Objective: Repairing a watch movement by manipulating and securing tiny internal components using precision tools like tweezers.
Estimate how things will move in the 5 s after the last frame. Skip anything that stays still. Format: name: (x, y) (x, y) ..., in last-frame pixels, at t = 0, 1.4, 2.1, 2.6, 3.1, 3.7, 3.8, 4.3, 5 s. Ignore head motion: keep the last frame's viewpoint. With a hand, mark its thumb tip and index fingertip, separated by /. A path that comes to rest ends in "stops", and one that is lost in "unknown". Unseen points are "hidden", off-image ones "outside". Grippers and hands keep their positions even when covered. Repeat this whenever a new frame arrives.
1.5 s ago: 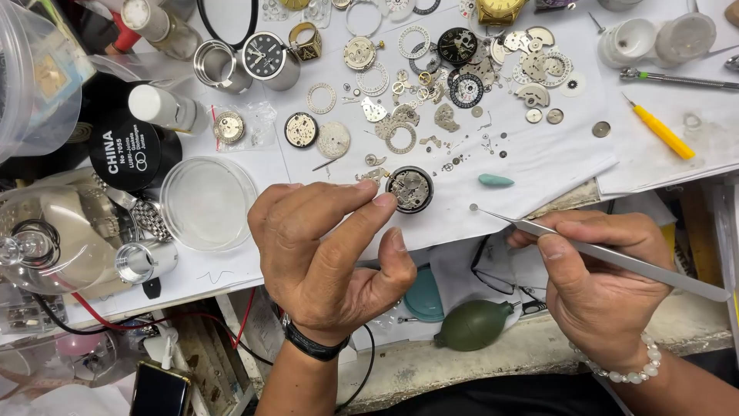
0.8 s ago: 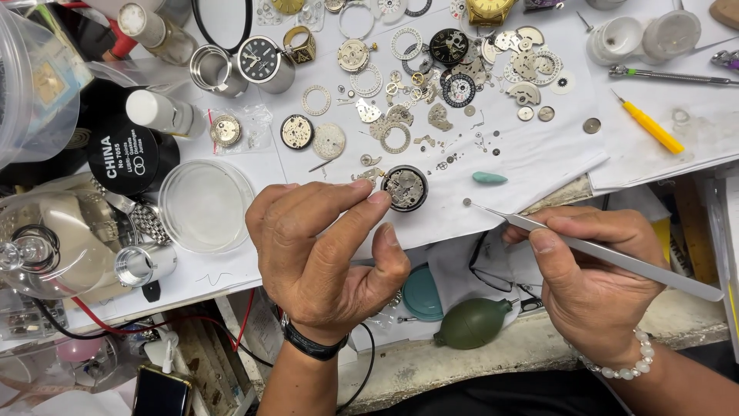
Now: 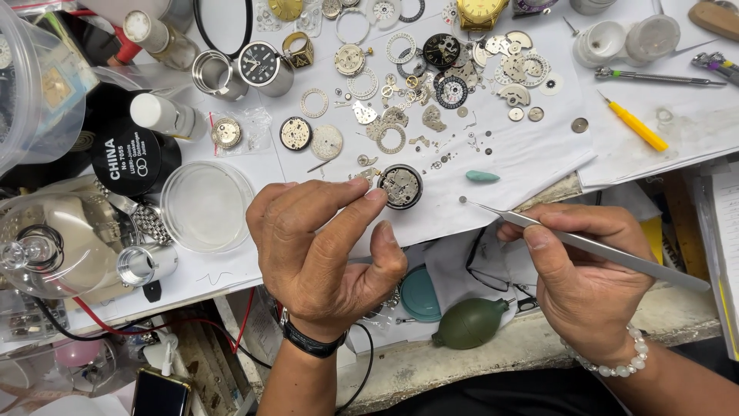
steel tweezers: (587, 245) (591, 269) (585, 267) (585, 267) (685, 227) (671, 204) stops
tiny watch gear: (463, 199) (495, 175) (497, 174) (497, 173) (547, 156) (541, 167) (542, 167) (544, 165) (546, 162)
left hand: (377, 216)/(378, 200) (493, 236)/(486, 175) (484, 232)/(487, 174) (481, 224)/(489, 175) (483, 227)/(491, 177) (488, 223)/(483, 174) (485, 220)/(481, 172) (490, 222)/(487, 177) (485, 251)/(465, 191)
right hand: (531, 228)/(554, 223) (550, 227)/(545, 226) (552, 224)/(540, 229) (549, 225)/(539, 226) (624, 198)/(633, 184) (624, 191)/(626, 183) (625, 191)/(627, 185) (634, 187)/(630, 189) (633, 182)/(630, 193)

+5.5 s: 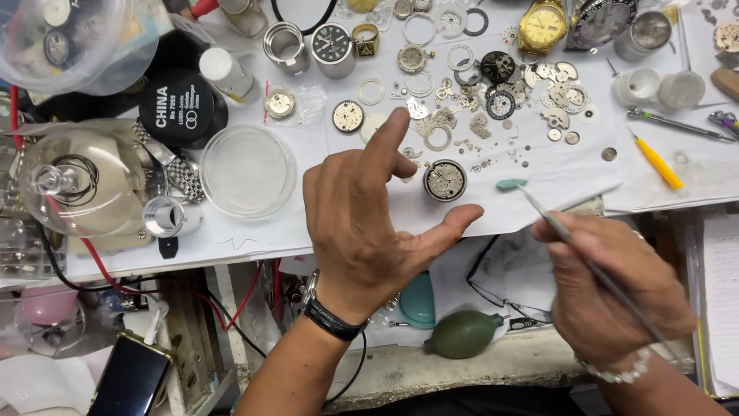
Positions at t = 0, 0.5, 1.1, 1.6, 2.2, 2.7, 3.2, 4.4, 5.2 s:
steel tweezers: (598, 273) (518, 265) (513, 261) (533, 261) (528, 260) (525, 262) (525, 262) (525, 263) (591, 274)
tiny watch gear: (510, 182) (447, 181) (444, 174) (445, 182) (444, 182) (444, 182) (445, 181) (444, 181) (473, 177)
left hand: (481, 195)/(395, 125) (443, 185)/(395, 123) (446, 184)/(397, 121) (458, 181)/(402, 120) (455, 180)/(402, 122) (453, 183)/(403, 122) (450, 183)/(404, 123) (452, 182)/(402, 123) (450, 188)/(413, 122)
right hand: (557, 242)/(569, 234) (495, 235)/(489, 241) (494, 234)/(491, 240) (492, 237)/(510, 231) (489, 236)/(507, 234) (490, 237)/(504, 234) (490, 238)/(504, 235) (487, 236)/(504, 235) (547, 236)/(562, 230)

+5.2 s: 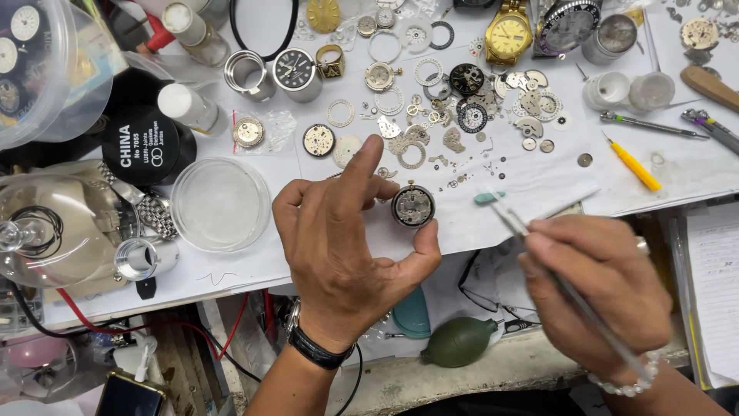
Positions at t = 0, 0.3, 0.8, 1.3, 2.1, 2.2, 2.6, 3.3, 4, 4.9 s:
steel tweezers: (568, 289) (523, 281) (520, 284) (537, 291) (440, 357) (439, 352) (432, 335) (425, 352) (430, 386) (446, 291)
teal cleaning putty: (487, 198) (487, 198) (487, 198) (487, 198) (487, 198) (487, 198) (536, 196) (533, 200) (531, 204) (497, 199)
tiny watch gear: (446, 193) (456, 191) (460, 196) (475, 212) stops
left hand: (420, 210)/(370, 152) (430, 211)/(369, 151) (430, 212)/(370, 153) (441, 214)/(370, 153) (473, 307)/(476, 290) (450, 287)/(469, 283) (450, 268)/(463, 266) (471, 308)/(464, 289) (477, 342)/(495, 315) (456, 251)/(467, 251)
right hand: (523, 249)/(536, 245) (502, 260)/(496, 246) (501, 262)/(494, 261) (519, 279)/(516, 274) (530, 225)/(542, 212) (515, 207)/(514, 188) (532, 192)/(553, 188) (547, 200)/(556, 187) (543, 210)/(554, 202) (507, 194)/(516, 190)

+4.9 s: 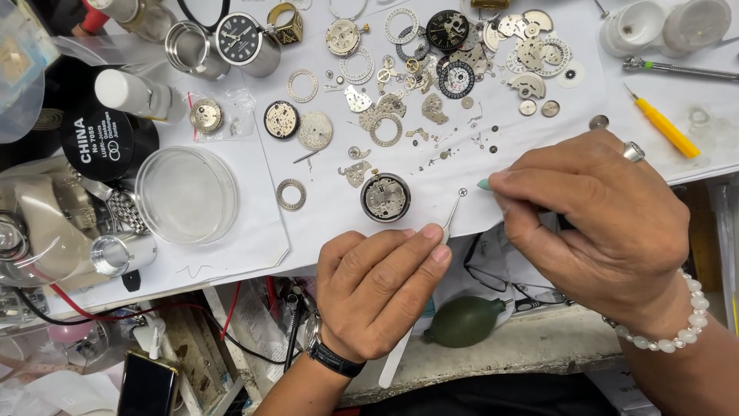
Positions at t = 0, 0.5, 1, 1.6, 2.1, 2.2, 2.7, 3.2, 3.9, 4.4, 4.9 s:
teal cleaning putty: (486, 184) (477, 180) (467, 191) (472, 190) (466, 194) (471, 188) (468, 191) (469, 191) (473, 190) (470, 189) (476, 190)
right hand: (495, 179)/(503, 176) (489, 171)/(491, 175) (492, 180)/(481, 188) (501, 176)/(484, 191) (494, 178)/(480, 191) (496, 171)/(483, 184) (493, 175)/(482, 187) (501, 176)/(483, 188) (497, 175)/(487, 187) (491, 176)/(483, 184) (497, 174)/(492, 188)

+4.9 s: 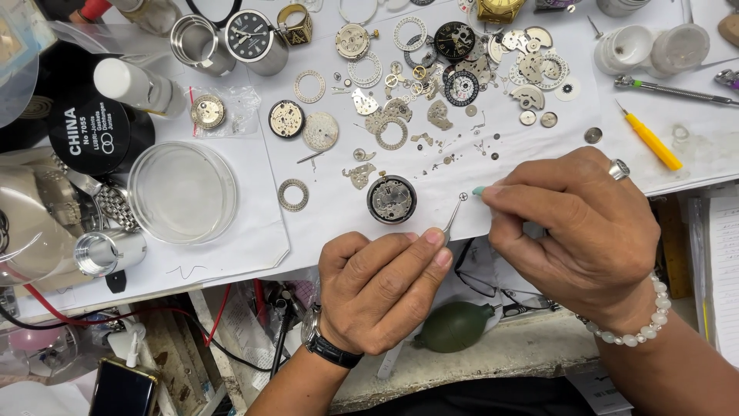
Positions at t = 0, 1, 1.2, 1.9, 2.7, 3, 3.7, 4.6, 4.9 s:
teal cleaning putty: (479, 192) (472, 196) (486, 193) (476, 198) (477, 204) (478, 207) (472, 202) (594, 196) (545, 200)
right hand: (499, 177)/(495, 189) (499, 184)/(483, 198) (510, 182)/(502, 192) (504, 181)/(493, 199) (506, 192)/(490, 209) (495, 196)/(487, 211) (496, 188)/(488, 200) (566, 185)/(555, 180) (524, 189)/(525, 175)

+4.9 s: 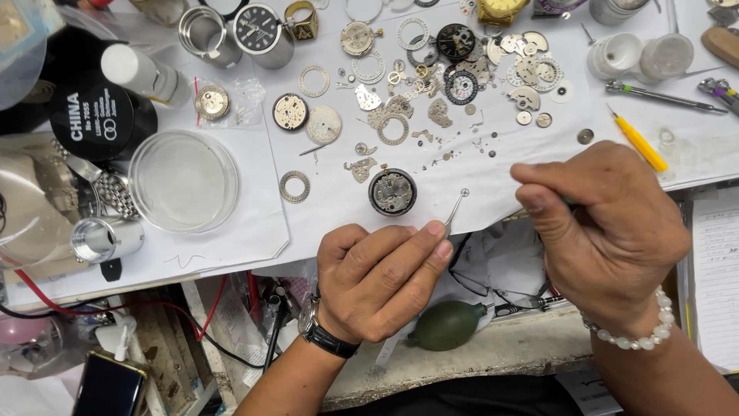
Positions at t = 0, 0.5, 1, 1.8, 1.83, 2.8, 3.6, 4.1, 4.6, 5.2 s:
steel tweezers: (421, 281) (415, 280) (415, 281) (415, 298) (412, 300) (419, 295) (413, 297) stops
teal cleaning putty: (542, 195) (475, 200) (472, 190) (490, 180) (491, 180) (495, 186) (471, 195) (468, 207) stops
tiny watch gear: (464, 192) (458, 192) (459, 192) (466, 194) (466, 195) (476, 199) (471, 202) (468, 211) (478, 206) (473, 210)
left hand: (443, 239)/(444, 251) (429, 247)/(439, 251) (432, 246)/(439, 252) (443, 252)/(440, 248) (442, 252)/(439, 247) (454, 246)/(447, 247) stops
right hand: (523, 184)/(523, 171) (485, 192)/(489, 193) (482, 185)/(482, 187) (501, 182)/(510, 183) (501, 183)/(510, 183) (509, 189)/(513, 187) (483, 194)/(487, 186) (482, 206)/(485, 199) (491, 201)/(495, 196) (488, 203)/(489, 195)

